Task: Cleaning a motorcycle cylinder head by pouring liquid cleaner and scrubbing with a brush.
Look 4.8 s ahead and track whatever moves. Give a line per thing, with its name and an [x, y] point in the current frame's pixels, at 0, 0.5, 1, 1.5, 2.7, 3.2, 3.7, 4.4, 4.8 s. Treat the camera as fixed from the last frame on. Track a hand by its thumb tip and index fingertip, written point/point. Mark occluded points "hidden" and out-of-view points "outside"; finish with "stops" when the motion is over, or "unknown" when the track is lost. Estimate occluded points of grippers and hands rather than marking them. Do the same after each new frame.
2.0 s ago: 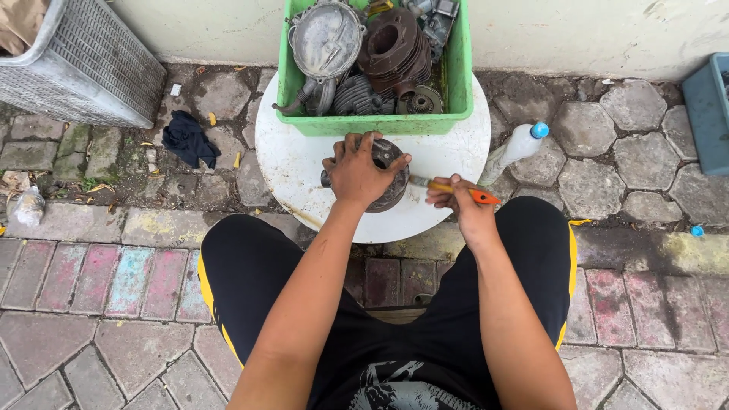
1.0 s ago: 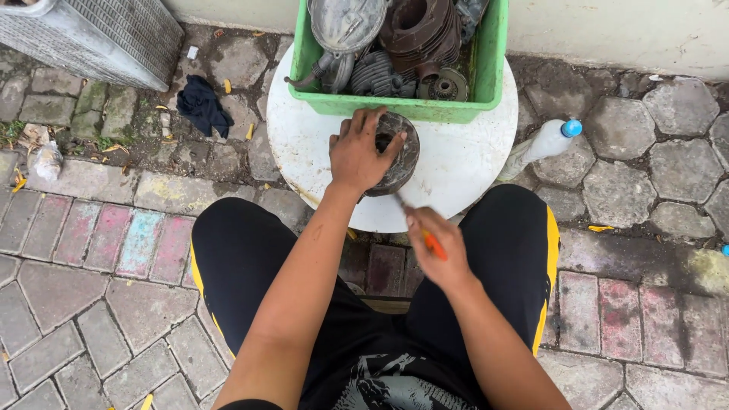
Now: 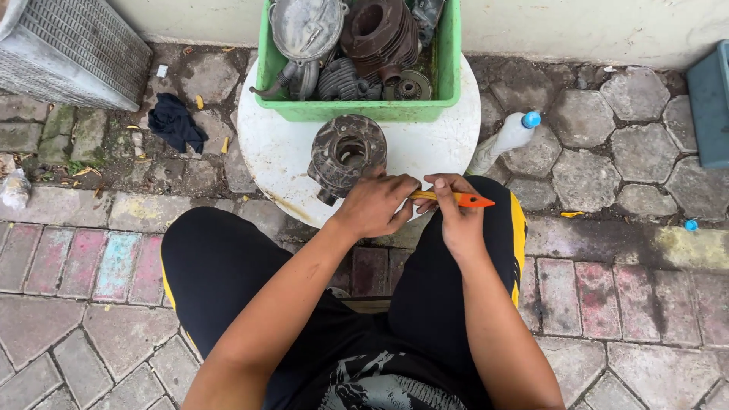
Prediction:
orange-handled brush: [447, 198] [381, 149] [360, 137] [329, 129] [385, 171] [384, 199] [416, 269] [411, 254] [413, 254]
plastic cleaner bottle with blue cap: [505, 140] [502, 146] [520, 142] [532, 123] [443, 200] [421, 207] [441, 252] [434, 239] [433, 236]
left hand: [404, 205]/[412, 191] [389, 175]/[377, 166] [379, 175]/[367, 174] [363, 164]/[348, 163] [405, 257]/[383, 206] [428, 223]/[416, 214] [455, 273]/[452, 262] [444, 259]/[441, 245] [445, 260]/[443, 251]
right hand: [434, 186]/[424, 180] [484, 143]/[527, 113] [531, 127]/[577, 105] [601, 94]/[678, 28] [499, 151]/[546, 120] [429, 141]/[432, 122] [424, 210]/[434, 222] [422, 188]/[431, 212] [416, 187]/[430, 212]

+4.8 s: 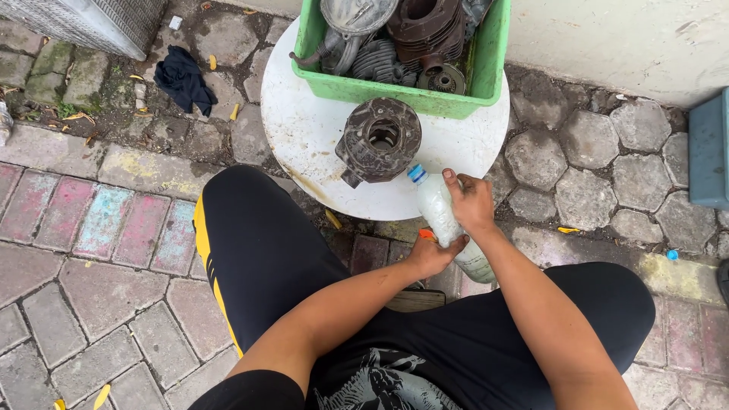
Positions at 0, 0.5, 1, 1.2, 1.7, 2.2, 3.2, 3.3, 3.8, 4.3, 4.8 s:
orange-handled brush: [429, 239] [429, 250] [432, 250] [432, 253] [428, 261] [427, 262] [426, 254] [429, 253] [437, 241] [432, 254] [427, 259]
plastic cleaner bottle with blue cap: [452, 224] [447, 223] [448, 224] [448, 224] [440, 228] [439, 228] [439, 224] [444, 224] [450, 218] [441, 227] [433, 229]
left hand: [463, 248]/[460, 240] [461, 239]/[461, 231] [460, 238]/[460, 237] [461, 239]/[459, 239] [458, 240]/[456, 239] [456, 242]/[453, 243] [451, 238]/[446, 241] [453, 238]/[447, 246] [458, 234]/[446, 247] [453, 241]/[449, 251] [450, 244]/[448, 243]
right hand: [446, 172]/[454, 199] [444, 173]/[454, 202] [449, 171]/[455, 200] [447, 172]/[453, 201] [432, 180]/[448, 207] [433, 180]/[447, 206] [435, 171]/[445, 203] [443, 168]/[452, 202] [457, 162]/[462, 201] [436, 176]/[448, 208] [422, 181]/[438, 208]

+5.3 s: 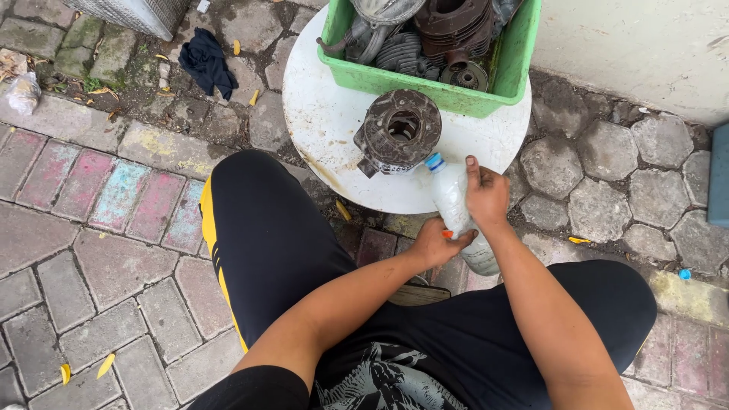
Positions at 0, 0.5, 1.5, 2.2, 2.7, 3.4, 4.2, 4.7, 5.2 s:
orange-handled brush: [448, 236] [465, 197] [474, 156] [524, 168] [409, 201] [424, 198] [424, 200] [435, 190] [414, 204]
plastic cleaner bottle with blue cap: [462, 213] [502, 197] [534, 166] [547, 157] stops
left hand: [473, 235]/[460, 240] [489, 204]/[471, 206] [470, 177]/[469, 181] [487, 163]/[486, 149] [398, 118]/[405, 98] stops
right hand: [471, 158]/[474, 193] [505, 187]/[522, 153] [562, 154]/[573, 166] [517, 169]/[507, 167] [414, 199]/[408, 195] [415, 197]/[414, 195] [416, 197]/[412, 196] [429, 184]/[425, 188] [416, 203]/[414, 205]

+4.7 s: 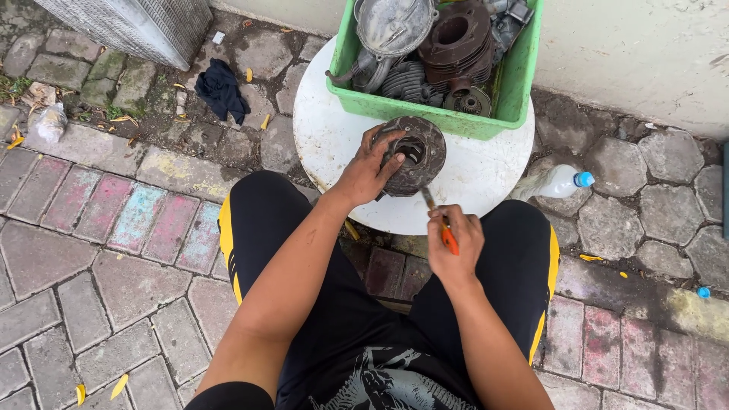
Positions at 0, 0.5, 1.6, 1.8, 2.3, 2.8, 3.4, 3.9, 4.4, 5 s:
orange-handled brush: [440, 220] [420, 232] [421, 225] [430, 222] [466, 211] [419, 228] [419, 228] [442, 220] [417, 229] [426, 221]
left hand: [401, 154]/[404, 132] [400, 154]/[404, 132] [400, 155]/[403, 133] [403, 157]/[405, 134] [418, 191]/[428, 160] [405, 190]/[399, 164] [397, 162]/[398, 163] stops
right hand: [433, 214]/[430, 217] [421, 232]/[419, 233] [415, 229]/[415, 226] [427, 224]/[426, 222] [459, 209]/[458, 208] [415, 235]/[412, 227] [417, 229]/[414, 230] [436, 220]/[433, 223] [414, 231]/[413, 231] [419, 222]/[419, 229]

